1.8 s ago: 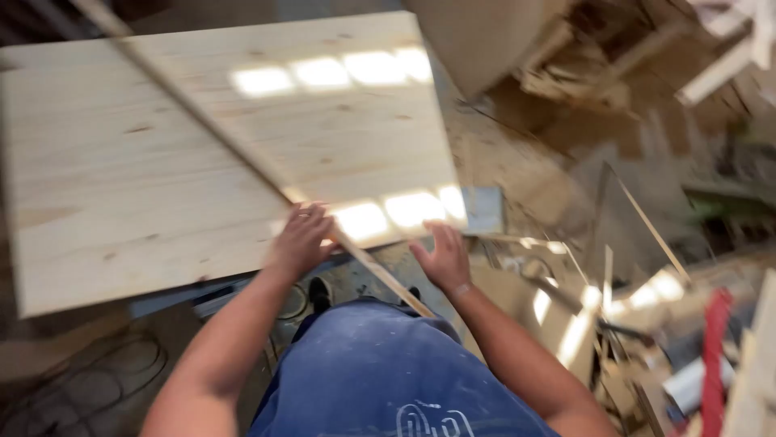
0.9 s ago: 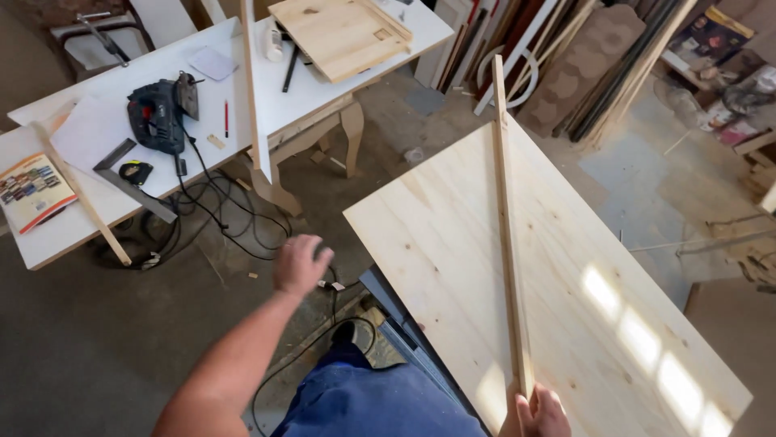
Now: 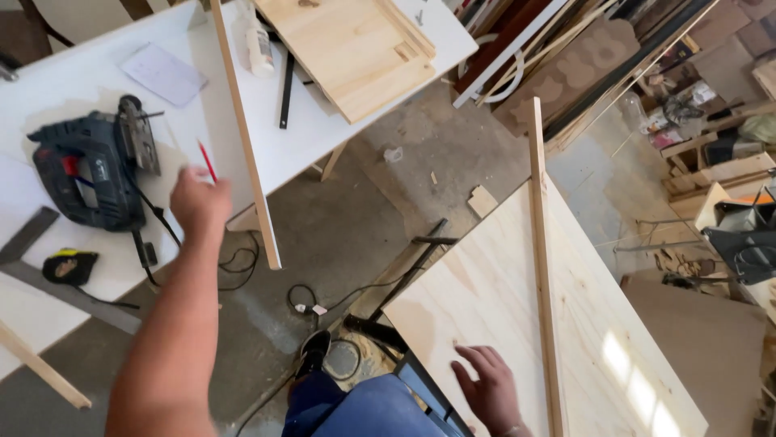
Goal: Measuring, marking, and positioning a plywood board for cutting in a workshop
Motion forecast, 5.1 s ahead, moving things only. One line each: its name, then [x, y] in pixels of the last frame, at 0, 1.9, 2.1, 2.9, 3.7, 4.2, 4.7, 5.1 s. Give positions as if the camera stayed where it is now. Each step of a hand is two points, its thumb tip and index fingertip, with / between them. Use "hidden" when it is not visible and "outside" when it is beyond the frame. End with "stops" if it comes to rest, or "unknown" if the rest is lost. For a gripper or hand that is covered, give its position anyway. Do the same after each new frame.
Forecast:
red pencil: [207, 163] outside outside outside outside outside outside outside
long white laminated board: [240, 121] hidden hidden outside outside outside outside outside
right hand: [453, 362]/[456, 348] outside outside outside outside outside outside outside

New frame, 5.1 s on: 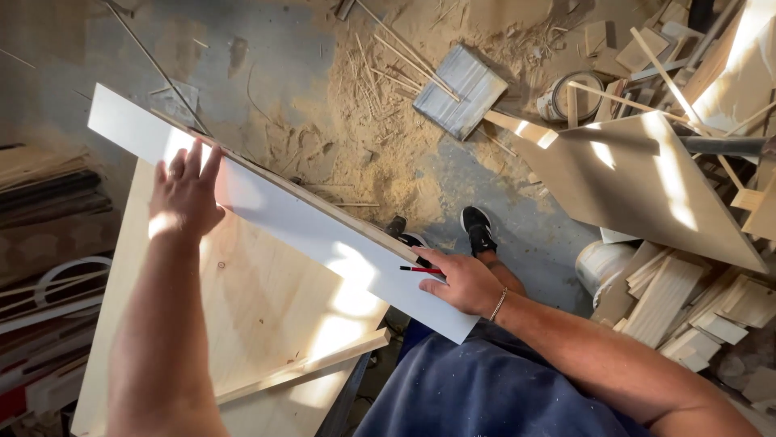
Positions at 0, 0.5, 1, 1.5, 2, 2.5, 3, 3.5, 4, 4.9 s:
long white laminated board: [279, 212] [275, 203] [275, 202] [270, 198] [270, 205] [267, 206] [261, 202] [256, 195] [254, 194] [259, 199]
left hand: [220, 212]/[218, 150] [214, 201]/[222, 148] [213, 200]/[222, 147] [205, 168]/[190, 121] [198, 172]/[172, 126] [189, 165]/[158, 117] [181, 154]/[157, 121] [175, 156]/[156, 118] [179, 188]/[190, 130] [182, 184]/[186, 137]

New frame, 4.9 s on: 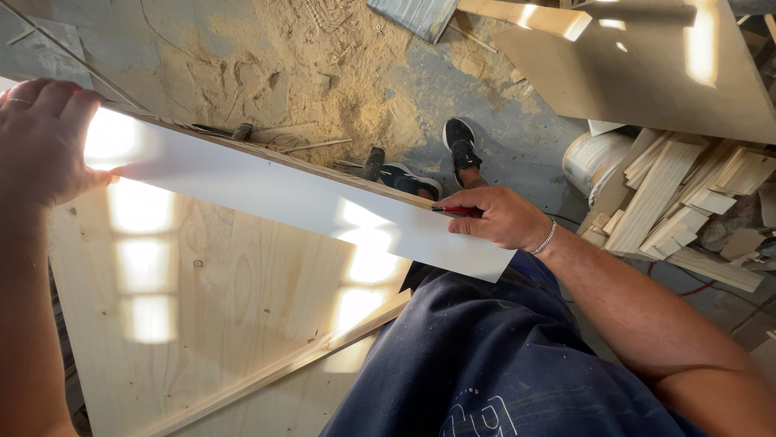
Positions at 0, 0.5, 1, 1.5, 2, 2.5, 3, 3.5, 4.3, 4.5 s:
red pencil: [458, 210] [458, 207] [456, 206] [457, 202] [456, 202] [460, 199] [376, 146] [317, 144] [320, 145] [332, 151]
long white laminated board: [228, 177] [229, 177] [234, 179] [236, 181] [243, 179] stops
left hand: [113, 174]/[90, 108] [115, 173]/[89, 105] [169, 186]/[152, 110] [270, 161]/[250, 147] [249, 150]/[250, 150] [251, 152]/[249, 149] [280, 172]/[246, 151] stops
right hand: [450, 226]/[438, 207] [451, 226]/[442, 204] [449, 225]/[441, 203] [444, 219]/[438, 202] [447, 221]/[438, 196] [447, 215]/[442, 202] [361, 151]/[361, 165] [312, 150]/[296, 154] [310, 153]/[298, 153] [317, 158]/[320, 165]

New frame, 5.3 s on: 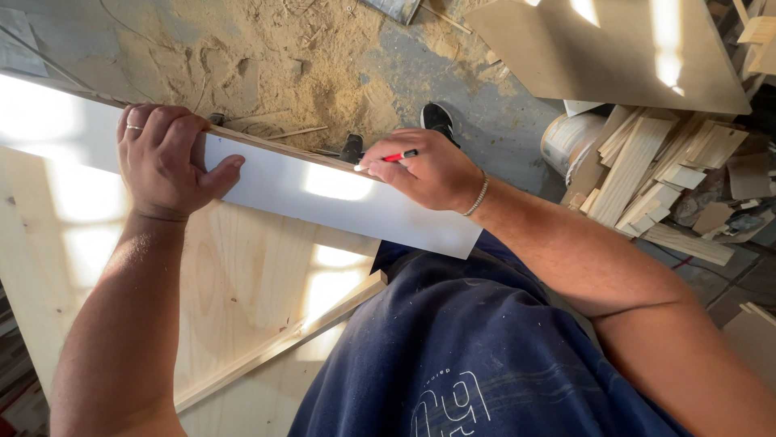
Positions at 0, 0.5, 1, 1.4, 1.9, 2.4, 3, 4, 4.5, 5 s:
long thin wooden strip: [187, 399] [187, 399] [187, 399] [187, 399] [187, 399] [187, 399] [187, 399] [193, 432] outside outside
red pencil: [388, 159] [399, 165] [425, 169] [422, 166] [436, 200] [449, 209] [461, 197] [439, 187] [414, 183] hidden
long white laminated board: [206, 166] [208, 165] [208, 166] [207, 166] [210, 171] [189, 199] [163, 230] [233, 226] [229, 214] [249, 178]
left hand: [241, 153]/[202, 129] [241, 153]/[204, 132] [240, 155]/[203, 132] [238, 153]/[201, 134] [237, 158]/[203, 134] [243, 194]/[207, 161] [259, 287]/[238, 280] [296, 322]/[296, 342] [359, 409]/[369, 403] outside
right hand: [371, 165]/[361, 168] [382, 170]/[377, 176] [414, 172]/[399, 173] [410, 170]/[407, 182] [429, 205]/[438, 198] [437, 211]/[446, 205] [443, 199]/[442, 183] [426, 203]/[437, 192] [405, 199]/[431, 191] [387, 205]/[415, 168]

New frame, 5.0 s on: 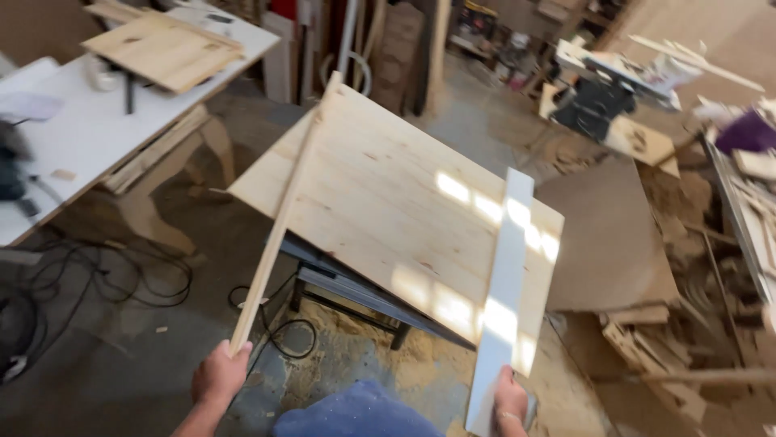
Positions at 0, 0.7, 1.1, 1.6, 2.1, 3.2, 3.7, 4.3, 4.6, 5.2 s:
long thin wooden strip: [291, 194] [233, 144] [250, 98] [286, 107] [287, 105] [289, 100] [290, 100] [306, 111] [302, 102] [293, 118]
red pencil: hidden hidden [367, 221] [347, 203] [347, 205] [346, 202] [343, 213] stops
long white laminated board: [504, 291] [503, 265] [420, 125] stops
left hand: [248, 342]/[235, 359] [180, 257]/[162, 279] [199, 187]/[192, 206] [246, 164]/[244, 178] [251, 162]/[248, 167] [247, 161]/[249, 162] [249, 166]/[251, 159] [255, 171]/[257, 164] [254, 172]/[254, 164] [245, 186]/[244, 178]
right hand: [507, 364]/[502, 387] [498, 325]/[500, 335] [362, 225]/[371, 226] [339, 204]/[350, 210] [338, 204]/[351, 211] [339, 197]/[349, 211] [342, 185]/[352, 198] [336, 83]/[354, 96] [333, 78]/[338, 81] [334, 85]/[336, 92]

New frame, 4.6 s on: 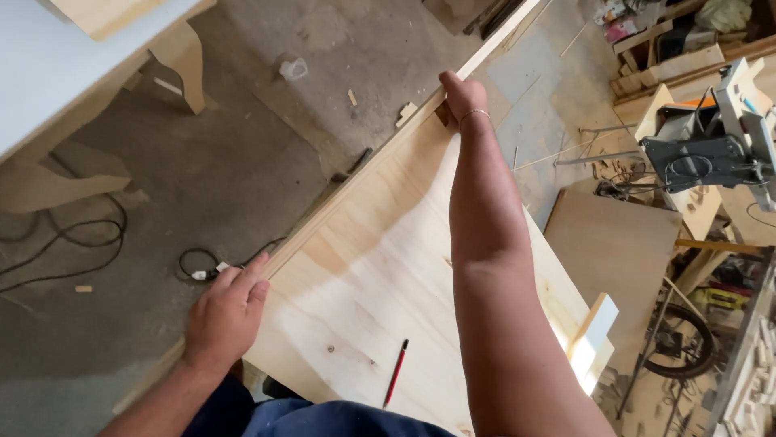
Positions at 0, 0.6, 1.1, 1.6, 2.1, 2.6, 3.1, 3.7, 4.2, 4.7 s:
long thin wooden strip: [382, 154] [356, 181] [340, 199] [336, 201] [334, 202] [328, 210] [324, 213] [326, 200] [335, 201] [334, 200]
left hand: [264, 288]/[263, 255] [245, 322]/[241, 282] [239, 368]/[209, 319] [236, 370]/[205, 326] [204, 334]/[215, 352] [246, 388]/[198, 334] [252, 391]/[202, 341] [204, 356]/[191, 354] [224, 367]/[210, 333] [219, 363]/[214, 334]
right hand: [444, 77]/[453, 94] [437, 82]/[435, 97] [433, 86]/[441, 98] [429, 85]/[435, 95] [419, 89]/[430, 100] [414, 87]/[428, 101] [411, 82]/[428, 98] [428, 83]/[437, 100] [419, 72]/[436, 100] [419, 82]/[430, 97]

